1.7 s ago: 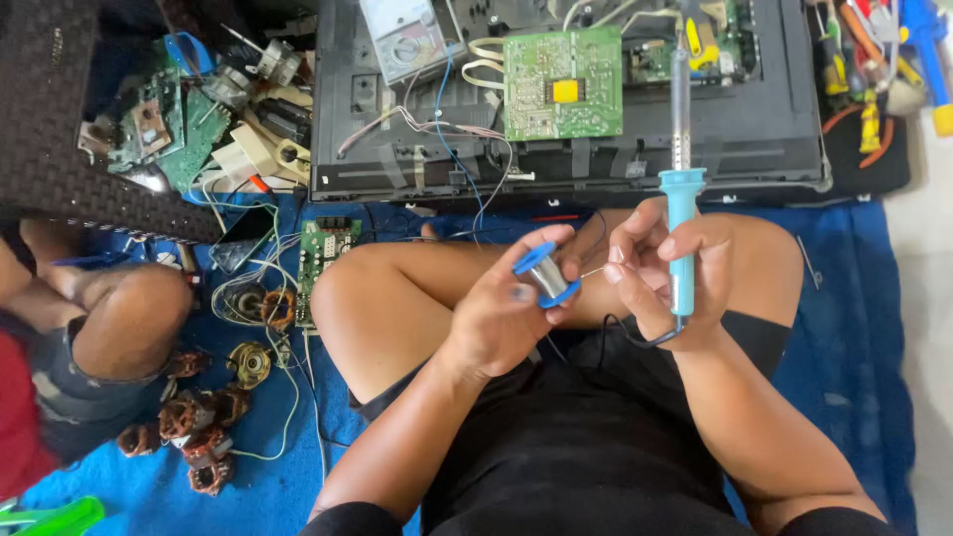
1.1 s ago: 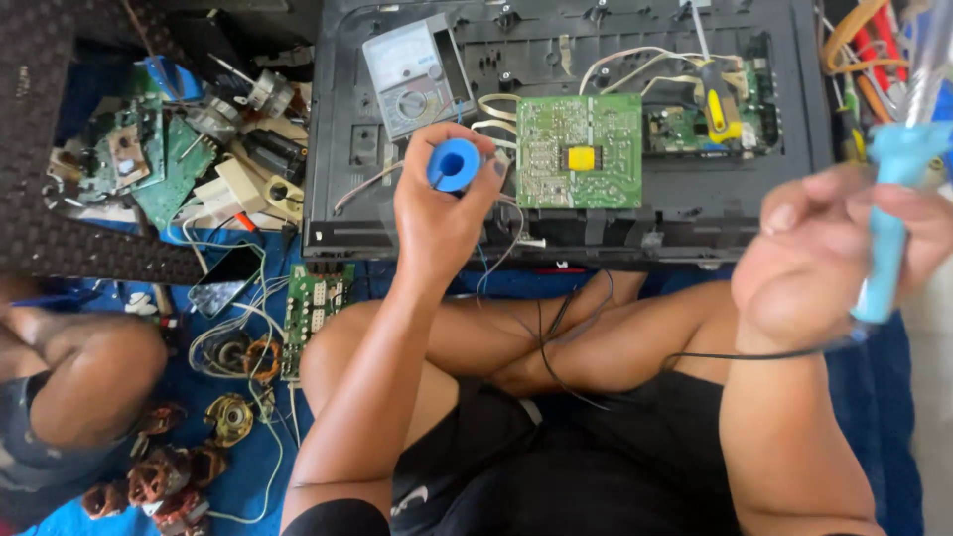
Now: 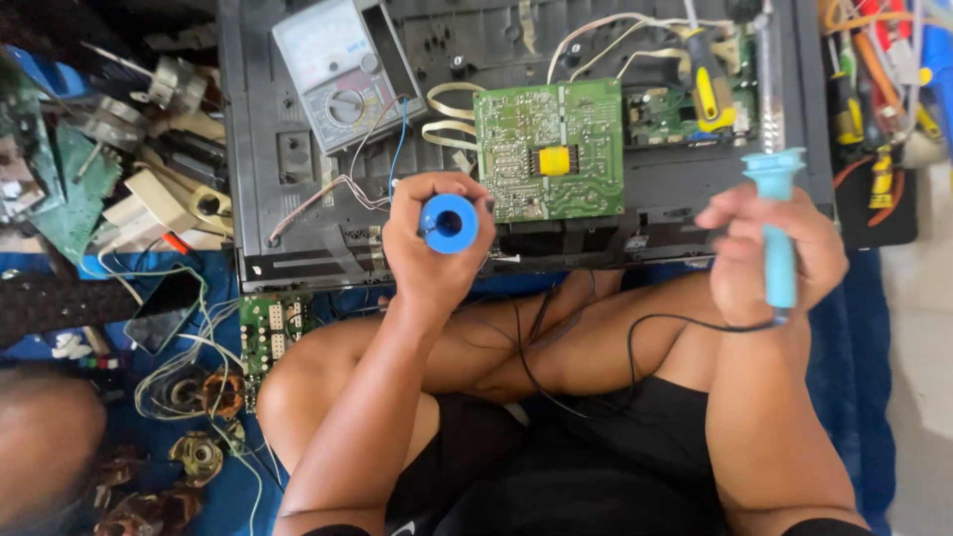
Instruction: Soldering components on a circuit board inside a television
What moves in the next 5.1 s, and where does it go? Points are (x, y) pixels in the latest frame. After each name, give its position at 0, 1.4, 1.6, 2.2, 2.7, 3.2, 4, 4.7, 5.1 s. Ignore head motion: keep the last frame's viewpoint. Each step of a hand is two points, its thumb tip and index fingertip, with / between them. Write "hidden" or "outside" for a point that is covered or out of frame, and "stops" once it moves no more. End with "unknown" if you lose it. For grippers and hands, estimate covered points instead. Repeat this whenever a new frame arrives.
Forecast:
light blue soldering iron: (773, 170) (703, 189) (701, 187) (698, 190) stops
blue solder wire spool: (448, 223) (549, 201) stops
left hand: (485, 202)/(457, 195) (544, 205)/(536, 180) (549, 209)/(538, 182) (546, 212)/(537, 181) (551, 213)/(539, 183) (552, 212)/(539, 183) (549, 211)/(539, 181) stops
right hand: (737, 214)/(752, 206) (726, 199)/(730, 188) (727, 197)/(728, 187) stops

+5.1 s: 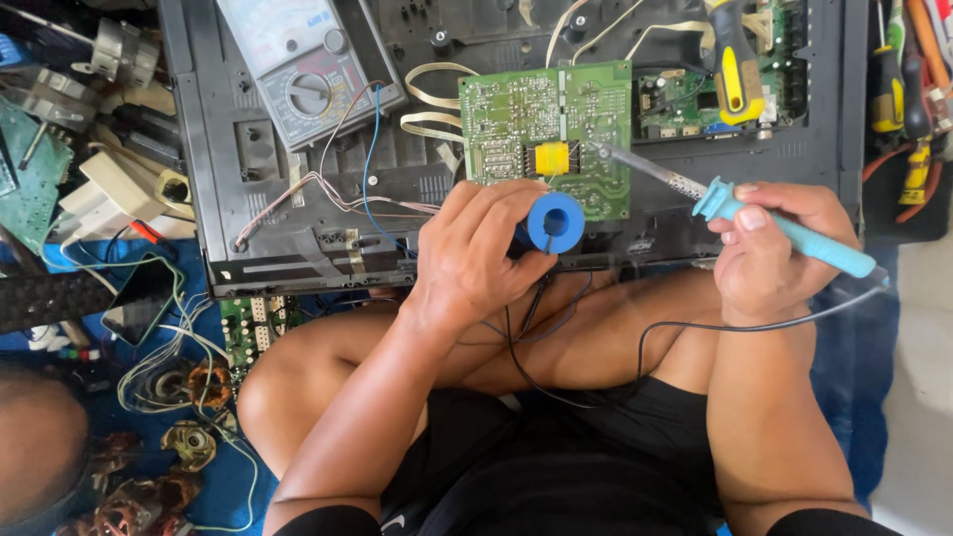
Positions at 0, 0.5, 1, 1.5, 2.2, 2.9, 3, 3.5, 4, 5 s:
right hand: (749, 209)/(748, 198) (752, 209)/(750, 200) (753, 210)/(751, 201) (753, 210)/(746, 199) (751, 208)/(745, 197) (775, 208)/(769, 202) (769, 208)/(765, 201) (754, 205)/(745, 199) (763, 208)/(757, 204) (768, 210)/(762, 208)

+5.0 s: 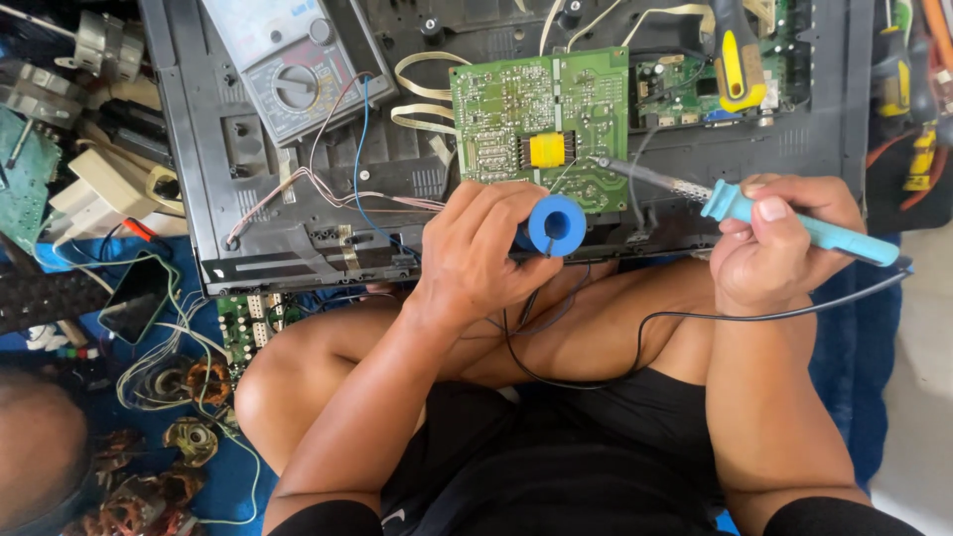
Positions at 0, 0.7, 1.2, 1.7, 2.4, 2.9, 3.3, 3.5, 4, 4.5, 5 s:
light blue soldering iron: (727, 203) (720, 201) (720, 202) (718, 200) (720, 202) (720, 203) (719, 203) (720, 203) (765, 199) (718, 258) (674, 345)
blue solder wire spool: (555, 226) (557, 227) (560, 227) (559, 226) (564, 223) (566, 222) (557, 218) (555, 218) (471, 208) (334, 317) (509, 417)
left hand: (553, 228)/(543, 201) (553, 229)/(544, 199) (555, 230)/(547, 200) (557, 228)/(546, 199) (559, 227)/(552, 197) (563, 228)/(552, 199) (554, 221)/(543, 193) (553, 218)/(543, 191) (490, 221)/(477, 179) (395, 292)/(359, 309) (547, 435)/(525, 418)
right hand: (769, 202)/(763, 199) (762, 202)/(756, 200) (761, 202)/(754, 202) (758, 202)/(751, 198) (760, 203)/(753, 199) (759, 206)/(754, 203) (758, 204)/(752, 200) (759, 206)/(754, 201) (817, 212)/(809, 206) (744, 319)/(741, 276) (621, 368)/(658, 383)

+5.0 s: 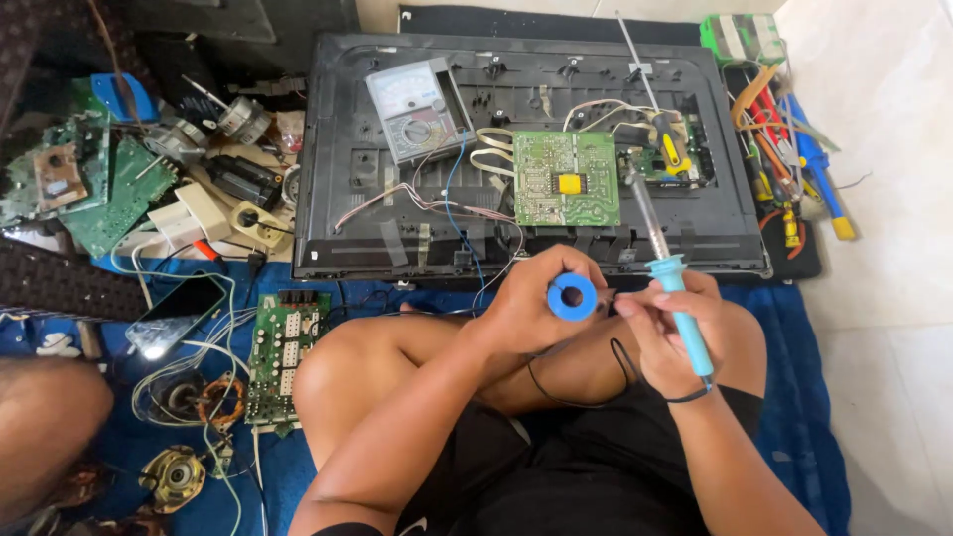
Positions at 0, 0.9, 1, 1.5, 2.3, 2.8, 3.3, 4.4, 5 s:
light blue soldering iron: (669, 272) (638, 189) (645, 187) (645, 190) (639, 191) (630, 192) (630, 193) (633, 187) (625, 193)
blue solder wire spool: (572, 296) (433, 169) (445, 169) (493, 177) (512, 170) (517, 166) (517, 161) (515, 175) (516, 174)
left hand: (598, 310)/(585, 289) (461, 155)/(435, 152) (469, 157)/(448, 153) (506, 158)/(492, 160) (516, 156)/(511, 148) (514, 148)/(514, 148) (514, 142)/(515, 146) (514, 165)/(511, 153) (514, 161)/(512, 153)
right hand: (634, 303)/(662, 302) (653, 198)/(661, 192) (663, 187)/(668, 187) (657, 194)/(665, 185) (656, 188)/(663, 189) (646, 189)/(654, 185) (645, 188)/(653, 187) (647, 183)/(657, 183) (639, 193)/(651, 191)

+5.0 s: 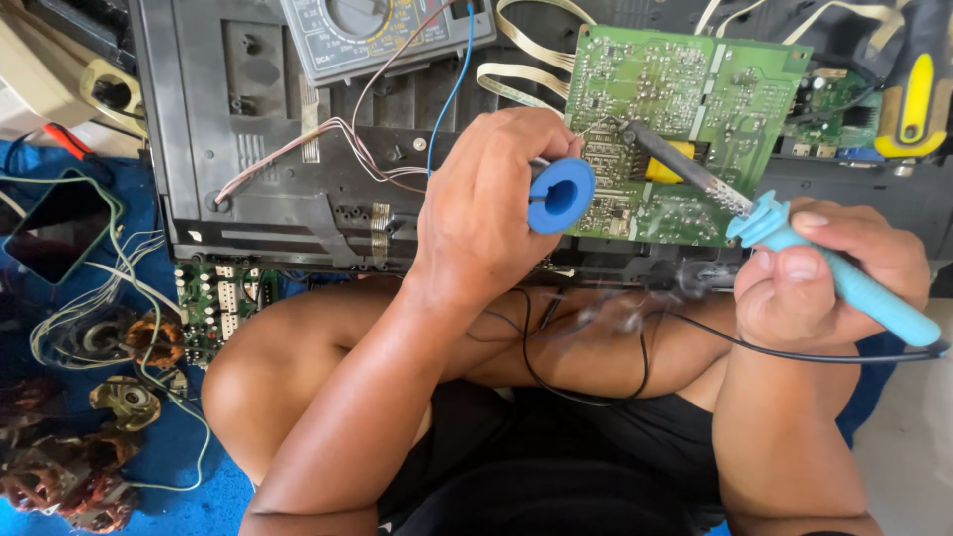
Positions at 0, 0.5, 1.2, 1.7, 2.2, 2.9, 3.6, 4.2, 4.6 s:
light blue soldering iron: (764, 225) (827, 218) (937, 127) (836, 170) (821, 166) stops
blue solder wire spool: (558, 195) (546, 197) (539, 185) (543, 185) (551, 186) (554, 187) stops
left hand: (561, 155)/(559, 149) (570, 154)/(544, 166) (559, 168)/(542, 147) (559, 165)/(545, 136) (559, 157)/(549, 140) (566, 154)/(554, 143) (569, 154)/(563, 144) (570, 155)/(568, 142) (556, 162)/(559, 143)
right hand: (797, 250)/(819, 234) (869, 260)/(874, 234) outside (891, 195)/(880, 180) (883, 187)/(864, 163) (884, 185)/(868, 161) (882, 183)/(868, 160) (880, 185)/(866, 161) (888, 187)/(868, 162)

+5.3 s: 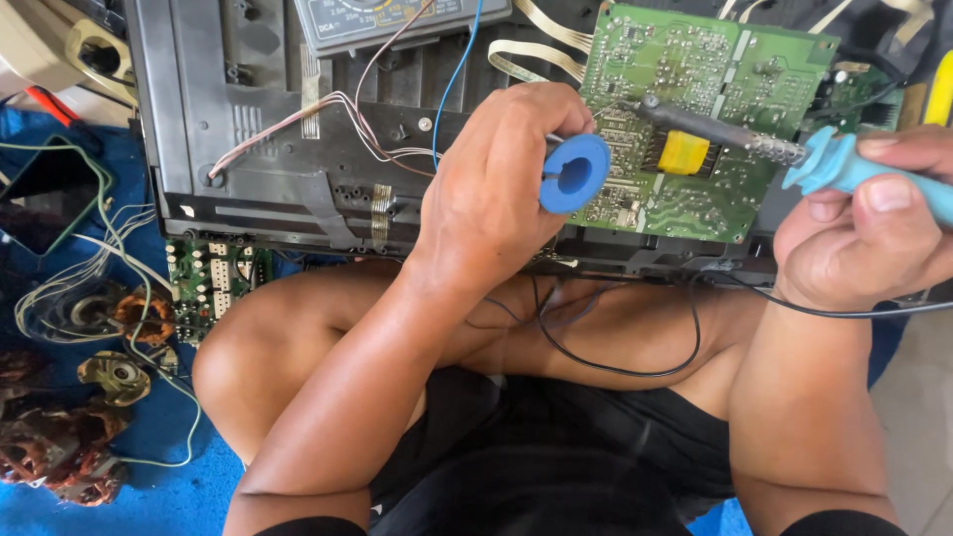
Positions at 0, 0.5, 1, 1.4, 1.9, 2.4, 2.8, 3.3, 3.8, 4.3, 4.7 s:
light blue soldering iron: (828, 162) (833, 164) (828, 163) (829, 162) (868, 172) (857, 164) (794, 213) (795, 201) (823, 179) (870, 170) (856, 169)
blue solder wire spool: (572, 174) (570, 174) (577, 175) (574, 171) (530, 147) (530, 152) (615, 314) (619, 274) (590, 220) (527, 153) (520, 152)
left hand: (574, 138)/(578, 128) (576, 137)/(572, 131) (573, 138)/(584, 129) (574, 134)/(580, 124) (564, 136)/(525, 97) (568, 136)/(525, 99) (652, 280)/(645, 283) (655, 266)/(640, 225) (630, 221)/(609, 169) (568, 123)/(525, 102) (567, 120)/(522, 99)
right hand: (890, 185)/(872, 162) (899, 186)/(878, 163) (890, 185)/(873, 162) (894, 184)/(873, 164) (920, 207)/(907, 195) (909, 207)/(901, 170) (703, 269)/(805, 247) (724, 243)/(796, 232) (743, 207)/(834, 209) (924, 209)/(927, 168) (915, 205)/(908, 175)

